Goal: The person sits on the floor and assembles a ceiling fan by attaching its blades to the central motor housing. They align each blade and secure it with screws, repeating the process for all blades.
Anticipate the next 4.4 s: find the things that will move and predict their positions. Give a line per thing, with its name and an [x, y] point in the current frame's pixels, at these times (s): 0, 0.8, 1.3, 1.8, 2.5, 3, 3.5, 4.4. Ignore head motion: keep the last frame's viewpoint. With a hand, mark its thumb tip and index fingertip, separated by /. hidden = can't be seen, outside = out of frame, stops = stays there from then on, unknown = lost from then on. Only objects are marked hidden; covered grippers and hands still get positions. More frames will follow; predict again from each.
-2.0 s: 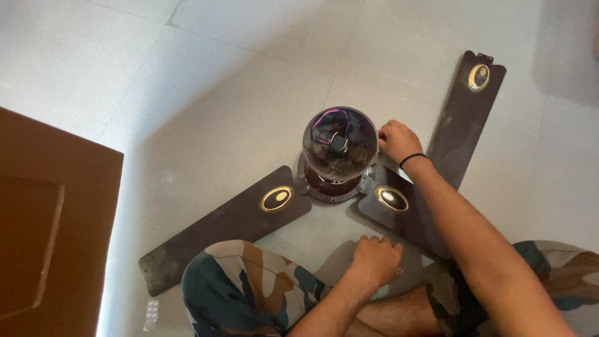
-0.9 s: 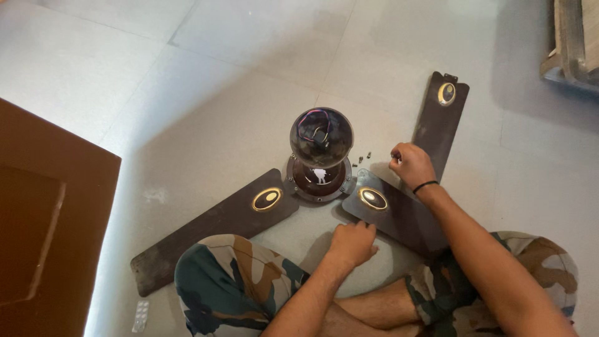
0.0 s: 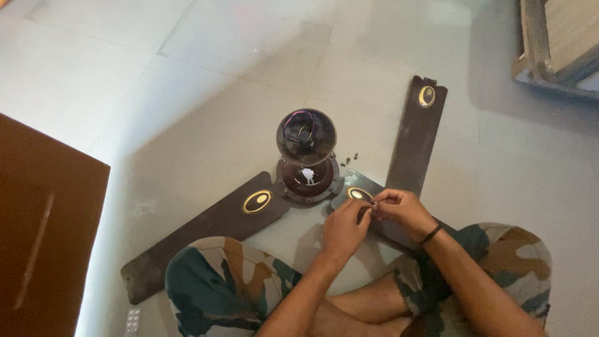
small dark screw: hidden hidden hidden hidden hidden [362, 179] [377, 208] [365, 204]
left hand: [369, 212]/[367, 205] [370, 213]/[364, 207] [376, 213]/[369, 208] [375, 215]/[369, 208] [372, 215]/[366, 210] [349, 192]/[347, 187] [377, 206]/[379, 205] [363, 206]/[366, 204]
right hand: [378, 205]/[375, 204] [364, 162]/[365, 160] [362, 151]/[359, 147] [354, 158]/[347, 147] [356, 157]/[354, 152] [363, 182]/[362, 175] [384, 215]/[383, 204] [373, 210]/[371, 201]

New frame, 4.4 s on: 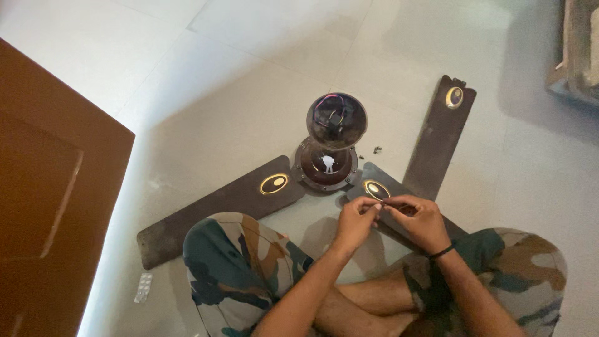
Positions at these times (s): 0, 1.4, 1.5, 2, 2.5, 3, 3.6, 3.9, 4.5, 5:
small dark screw: [382, 203] [355, 193] [353, 191] [345, 191] [340, 184] [337, 186] [332, 187] stops
left hand: [380, 204]/[382, 203] [418, 300]/[415, 290] [419, 299]/[415, 287] unknown
right hand: [389, 210]/[389, 200] [359, 198]/[359, 188] [357, 199]/[358, 189] [347, 196]/[349, 187] [341, 188]/[341, 179] [340, 191]/[340, 184] [336, 191]/[335, 184] stops

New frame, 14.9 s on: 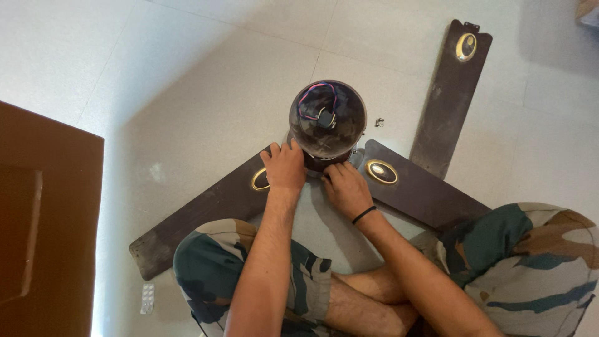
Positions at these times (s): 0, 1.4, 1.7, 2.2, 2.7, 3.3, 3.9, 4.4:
right hand: [324, 179]/[328, 175] [333, 180]/[333, 172] [333, 179]/[335, 176] [337, 177]/[333, 177] [327, 180]/[330, 178] [320, 179]/[322, 180] [328, 178]/[331, 177] [333, 182]/[334, 175]

